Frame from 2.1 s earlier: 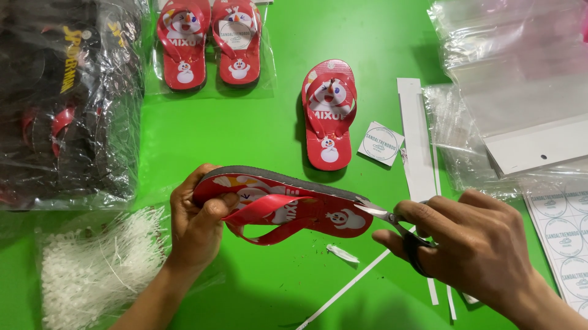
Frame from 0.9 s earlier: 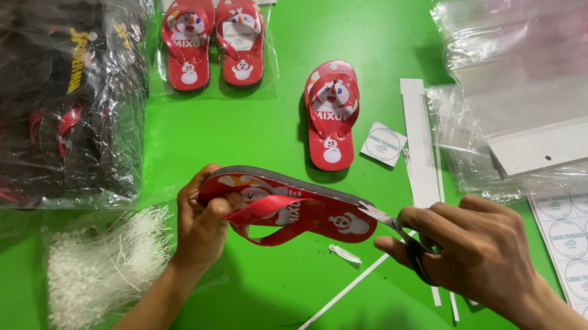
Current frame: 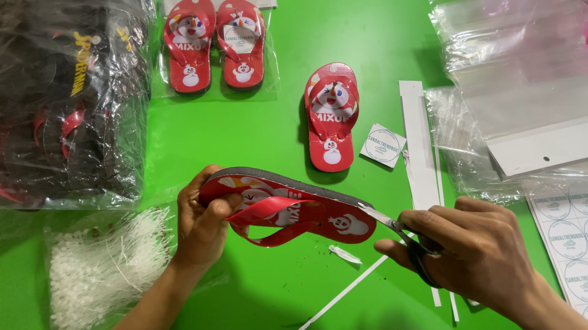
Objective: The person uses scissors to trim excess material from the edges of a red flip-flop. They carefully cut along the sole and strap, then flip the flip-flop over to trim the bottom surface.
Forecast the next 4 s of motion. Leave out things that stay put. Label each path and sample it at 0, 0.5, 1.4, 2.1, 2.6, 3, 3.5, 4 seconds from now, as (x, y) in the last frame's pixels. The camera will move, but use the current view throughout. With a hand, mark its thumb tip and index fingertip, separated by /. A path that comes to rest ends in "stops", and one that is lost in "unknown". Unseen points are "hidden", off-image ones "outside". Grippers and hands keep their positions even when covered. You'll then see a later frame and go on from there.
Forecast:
black-handled scissors: (405, 236) (406, 234) (405, 233) (404, 230) (404, 242) (402, 247) (407, 237) (403, 248)
right hand: (379, 251)/(407, 230) (380, 251)/(405, 226) (380, 247)/(405, 228) (381, 256)/(394, 219) (378, 257)/(397, 231) (375, 259)/(399, 239) (380, 270)/(396, 225) (370, 267)/(393, 235)

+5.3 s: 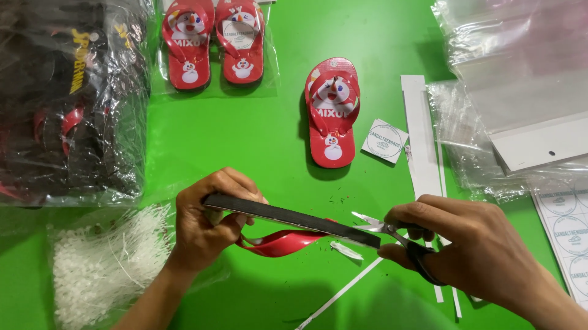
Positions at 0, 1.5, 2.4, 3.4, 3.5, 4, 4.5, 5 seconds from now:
red flip-flop with black sole: (290, 222) (304, 241) (341, 194) (344, 197) (343, 205) (332, 227) (326, 244) (335, 229)
black-handled scissors: (401, 239) (385, 252) (406, 204) (409, 198) (407, 200) (385, 202) (374, 211) (388, 201)
left hand: (246, 211)/(248, 203) (251, 231)/(264, 215) (347, 324)/(365, 302) unknown
right hand: (382, 255)/(390, 226) (400, 247)/(380, 237) (368, 222)/(363, 192) (376, 222)/(364, 198) (375, 224)/(362, 201) (363, 225)/(338, 211) (357, 233)/(329, 226) (367, 222)/(345, 210)

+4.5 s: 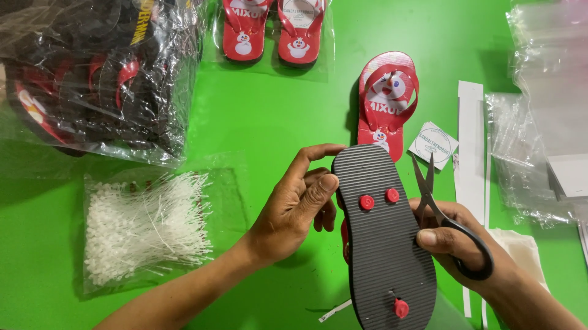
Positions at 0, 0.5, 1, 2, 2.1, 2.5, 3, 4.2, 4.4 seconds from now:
red flip-flop with black sole: (384, 242) (390, 228) (387, 216) (390, 188) (388, 182) (380, 176) (369, 173) (367, 165) (378, 163)
black-handled scissors: (440, 216) (450, 209) (454, 208) (453, 201) (461, 199) (428, 248) (414, 246) (416, 242) (411, 246)
left hand: (332, 180)/(344, 154) (359, 223)/(349, 166) (367, 227)/(343, 209) (385, 256)/(390, 237) (381, 253)/(385, 235) (374, 237)/(381, 224) (368, 231)/(371, 224) (364, 225)/(367, 216) (366, 229)/(372, 218)
right hand: (421, 236)/(381, 225) (425, 226)/(396, 211) (425, 221)/(405, 202) (420, 207)/(413, 191) (422, 209)/(421, 176) (411, 250)/(420, 226) (410, 247)/(416, 229) (395, 253)/(414, 234) (392, 263)/(410, 232)

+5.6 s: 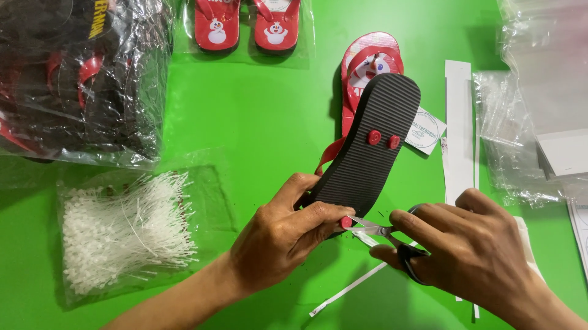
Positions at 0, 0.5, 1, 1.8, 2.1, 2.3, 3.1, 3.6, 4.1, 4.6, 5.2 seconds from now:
red flip-flop with black sole: (366, 158) (364, 159) (364, 161) (363, 161) (363, 160) (363, 159) (361, 161) (361, 178) (350, 157) (354, 171) (363, 157)
black-handled scissors: (393, 238) (393, 236) (392, 236) (390, 240) (389, 241) (392, 236) (385, 239) (410, 219) (391, 243) (391, 248) (386, 259)
left hand: (340, 225)/(350, 208) (339, 224)/(348, 209) (339, 222)/(348, 212) (341, 225)/(347, 215) (340, 223)/(347, 213) (340, 223)/(348, 213) (341, 222)/(349, 210) (329, 212)/(330, 210) (286, 184)/(297, 171) (299, 198)/(316, 190) (310, 197)/(318, 184)
right hand: (372, 248)/(395, 227) (372, 238)/(399, 230) (370, 238)/(400, 231) (364, 260)/(392, 229) (364, 259)/(391, 233) (369, 241)/(398, 233) (365, 248)/(392, 233) (381, 235)/(402, 205) (401, 238)/(390, 223) (376, 264)/(380, 190) (368, 265)/(356, 235)

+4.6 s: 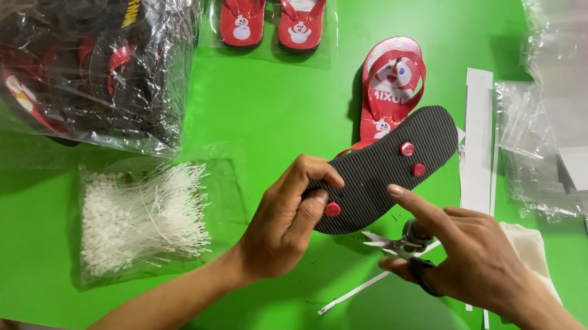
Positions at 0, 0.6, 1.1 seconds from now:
red flip-flop with black sole: (379, 171) (389, 157) (346, 110)
black-handled scissors: (406, 251) (401, 262) (448, 217)
left hand: (322, 194)/(339, 188) (332, 194)/(341, 182) (291, 158)/(286, 122)
right hand: (389, 267)/(399, 193) (382, 266)/(373, 235) (461, 248)/(450, 196)

